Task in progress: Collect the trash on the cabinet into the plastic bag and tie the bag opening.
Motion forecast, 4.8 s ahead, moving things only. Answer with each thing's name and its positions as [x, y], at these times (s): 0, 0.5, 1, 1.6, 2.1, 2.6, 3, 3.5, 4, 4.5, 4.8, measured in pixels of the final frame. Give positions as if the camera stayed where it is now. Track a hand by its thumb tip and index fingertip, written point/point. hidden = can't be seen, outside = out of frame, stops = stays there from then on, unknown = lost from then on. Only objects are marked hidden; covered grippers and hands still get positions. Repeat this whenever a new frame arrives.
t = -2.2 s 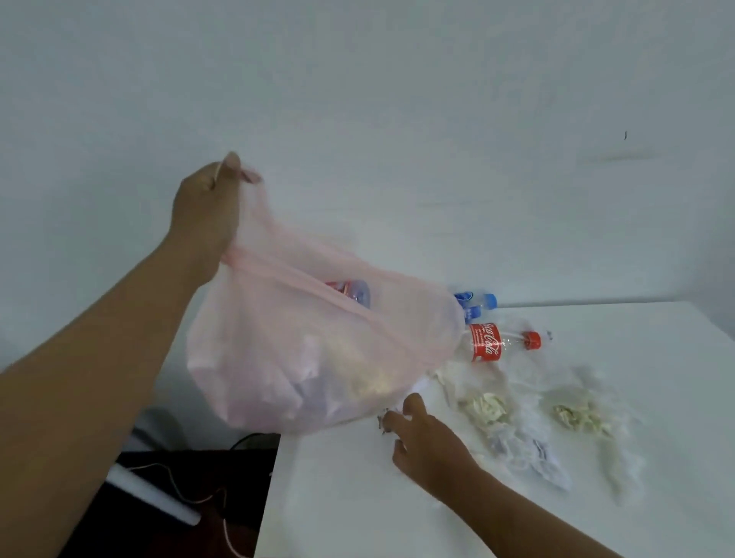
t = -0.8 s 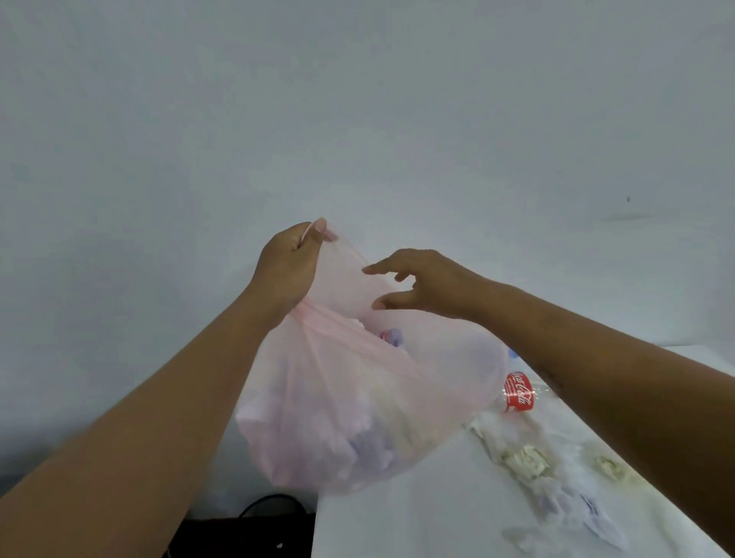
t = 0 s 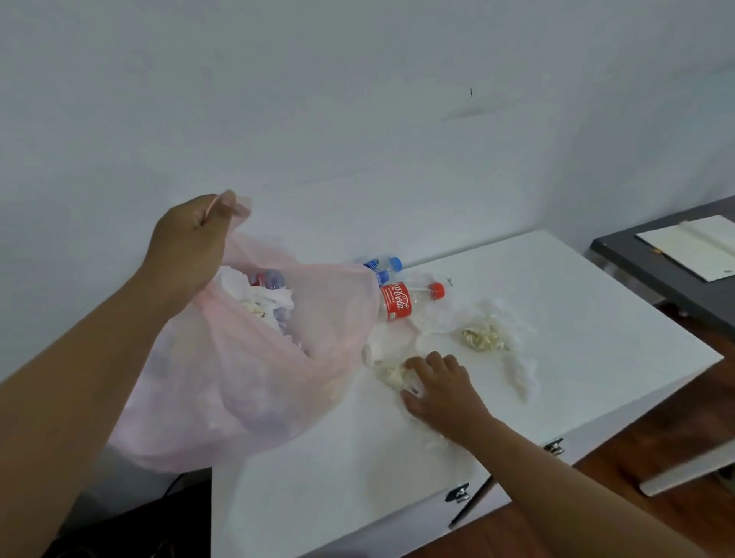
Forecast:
pink plastic bag: [250, 362] [242, 359] [226, 359] [257, 362] [268, 364] [243, 366] [242, 362] [283, 348] [292, 345] [290, 343] [279, 348]
bunch of crumpled printed paper and tissue: [258, 301] [245, 295] hidden hidden hidden hidden hidden hidden hidden hidden hidden
bunch of yellowish and white tissues: [402, 377] [384, 270] [222, 284] [294, 311] [303, 314] [296, 314] [290, 314] [317, 318] [321, 313] [320, 313] hidden
crumpled yellowish tissue: [487, 337] [487, 337] [487, 337] [487, 337] [463, 276] [234, 292] [230, 293] [268, 293] [273, 289] [273, 289] [257, 288]
thin white tissue scraps: [434, 322] [434, 322] [434, 322] [434, 322] [434, 322] [434, 322] [434, 322] [429, 320] [431, 336] [433, 329] [307, 270]
left hand: [226, 191]/[247, 209] [201, 185]/[228, 204] [171, 174]/[205, 194] [243, 201]/[264, 216] [245, 200]/[265, 220] [194, 178]/[228, 201] [194, 187]/[226, 209] [219, 203]/[244, 223] [226, 203]/[249, 220] [225, 196]/[246, 217] [198, 189]/[221, 217]
right hand: [404, 398]/[409, 371] [381, 272]/[395, 276] [238, 282]/[243, 236] [460, 363]/[481, 314] [453, 269]/[464, 291] [241, 308]/[230, 269] [382, 275]/[398, 247] [412, 337]/[418, 343] [380, 370]/[374, 361] [421, 348]/[435, 352] [298, 291]/[283, 299]

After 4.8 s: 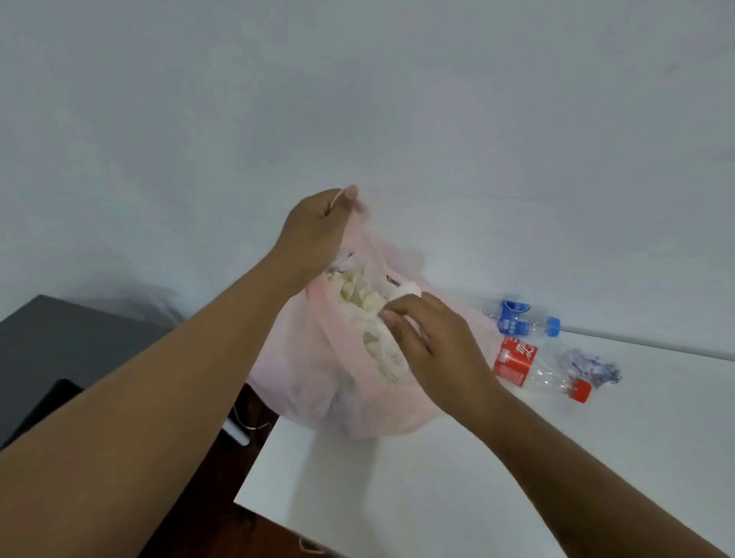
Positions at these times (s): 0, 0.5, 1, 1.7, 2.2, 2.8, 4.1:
pink plastic bag: [356, 351] [361, 349] [369, 351] [373, 354] [363, 349] [351, 330] [353, 341]
thin white tissue scraps: [404, 295] [384, 335] [384, 336] stops
crumpled printed paper ball: [593, 368] [593, 368] [588, 315] [445, 368] [443, 370] [418, 369] [433, 370]
red-label Coca-Cola bottle: [514, 361] [514, 361] [514, 361] [514, 364] [432, 310] [336, 275] [340, 275]
blue-label water bottle: [511, 318] [511, 318] [511, 318] [511, 318] [511, 318] [511, 318] [409, 299]
left hand: [347, 181]/[362, 211] [350, 186]/[365, 211] [366, 193]/[380, 215] [374, 202]/[390, 222] [366, 183]/[379, 208] [337, 178]/[355, 209] [328, 182]/[344, 211]
right hand: [384, 312]/[373, 311] [567, 312]/[566, 301] [567, 334]/[573, 316] [550, 400]/[549, 358] [479, 349]/[472, 297] [347, 260]/[353, 269] [398, 332]/[414, 279]

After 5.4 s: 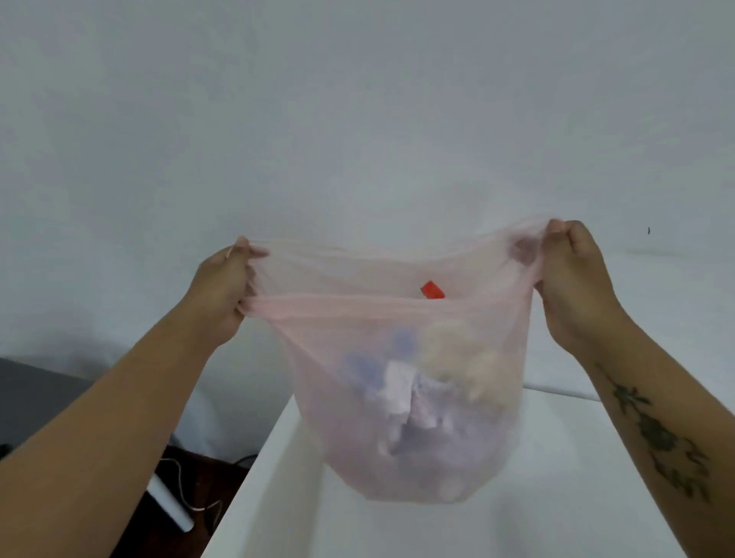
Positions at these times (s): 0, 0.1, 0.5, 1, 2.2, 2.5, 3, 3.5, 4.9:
pink plastic bag: [408, 380] [414, 386] [407, 397] [388, 392] [489, 439] [473, 434] [442, 440] [444, 441] [454, 441]
red-label Coca-Cola bottle: [432, 293] [442, 302] [452, 327] hidden hidden [452, 343] hidden hidden hidden
blue-label water bottle: [373, 366] [372, 376] [374, 375] [337, 372] [483, 406] [461, 399] [427, 388] [425, 394] [438, 394]
left hand: [243, 235]/[266, 253] [268, 247]/[288, 258] [307, 334]/[327, 309] [299, 271]/[313, 273] [418, 312]/[428, 308] [435, 298]/[457, 306] [419, 289]/[440, 319] [416, 293]/[434, 307] [438, 315]/[471, 314]
right hand: [559, 219]/[536, 237] [575, 233]/[551, 248] [540, 282]/[532, 276] [588, 301]/[566, 310] [586, 322]/[558, 316] [598, 302]/[568, 310] [513, 309]/[488, 318] [521, 303]/[497, 322] [530, 316]/[525, 332]

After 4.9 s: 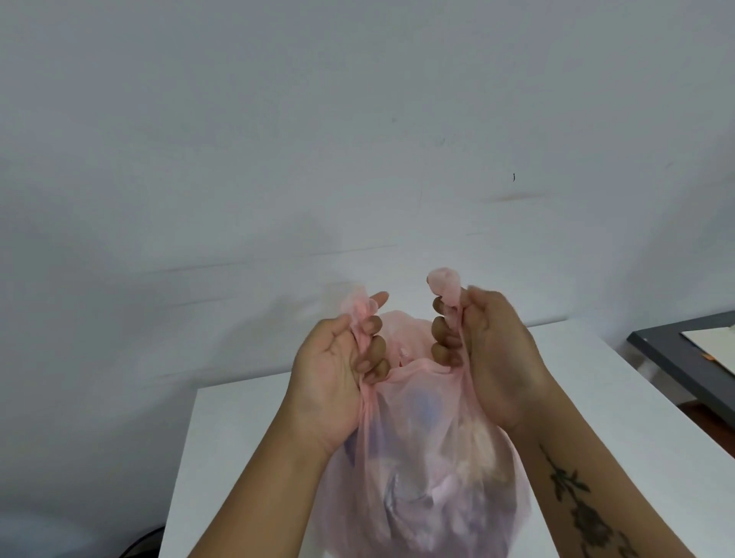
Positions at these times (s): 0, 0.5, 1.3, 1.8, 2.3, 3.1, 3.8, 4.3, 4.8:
pink plastic bag: [420, 454] [414, 456] [411, 454] [416, 453] [407, 444] [410, 448] [410, 451] [409, 454] [407, 457]
blue-label water bottle: [402, 420] [398, 416] [381, 425] [387, 418] [397, 396] [395, 394] [388, 399] [391, 406] [376, 407]
left hand: [357, 313]/[390, 299] [379, 307]/[396, 317] [399, 313]/[419, 312] [407, 305]/[394, 321] [371, 287]/[372, 320] [375, 282]/[376, 313] [404, 308]/[400, 328] stops
right hand: [459, 288]/[455, 306] [450, 294]/[441, 309] [405, 309]/[410, 324] [410, 308]/[412, 318] [436, 291]/[436, 307] [402, 331]/[411, 362] [406, 372]/[400, 310] [417, 348]/[392, 322] [386, 367]/[378, 334]

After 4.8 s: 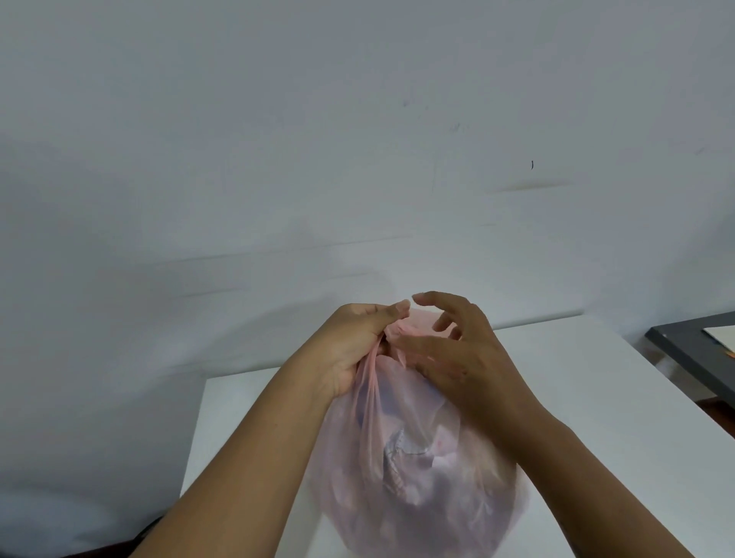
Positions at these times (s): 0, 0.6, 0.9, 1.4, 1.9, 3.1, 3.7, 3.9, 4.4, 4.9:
pink plastic bag: [416, 454] [414, 445] [416, 443] [410, 410] [414, 417] [424, 413] [416, 425] [420, 426] [432, 431] [436, 433]
red-label Coca-Cola bottle: hidden [411, 364] [410, 360] [404, 313] [412, 329] [408, 334] [413, 348] [415, 331] [404, 347] [402, 348]
blue-label water bottle: [385, 403] [391, 406] [393, 403] [386, 373] [396, 389] [397, 407] [398, 411] [409, 414] [418, 425] [415, 425]
left hand: [412, 303]/[413, 320] [391, 319]/[411, 315] [399, 322]/[400, 313] [341, 319]/[341, 314] [396, 339]/[374, 304] [349, 332]/[350, 344] [404, 337]/[409, 297] [410, 361]/[416, 356] [393, 387]/[398, 384] [376, 373]/[365, 354]
right hand: [395, 362]/[387, 328] [448, 307]/[436, 315] [445, 294]/[434, 309] [482, 307]/[475, 318] [455, 322]/[455, 304] [496, 320]/[491, 340] [400, 382]/[411, 373] [419, 377]/[434, 365] [423, 389]/[420, 379] [474, 386]/[459, 387]

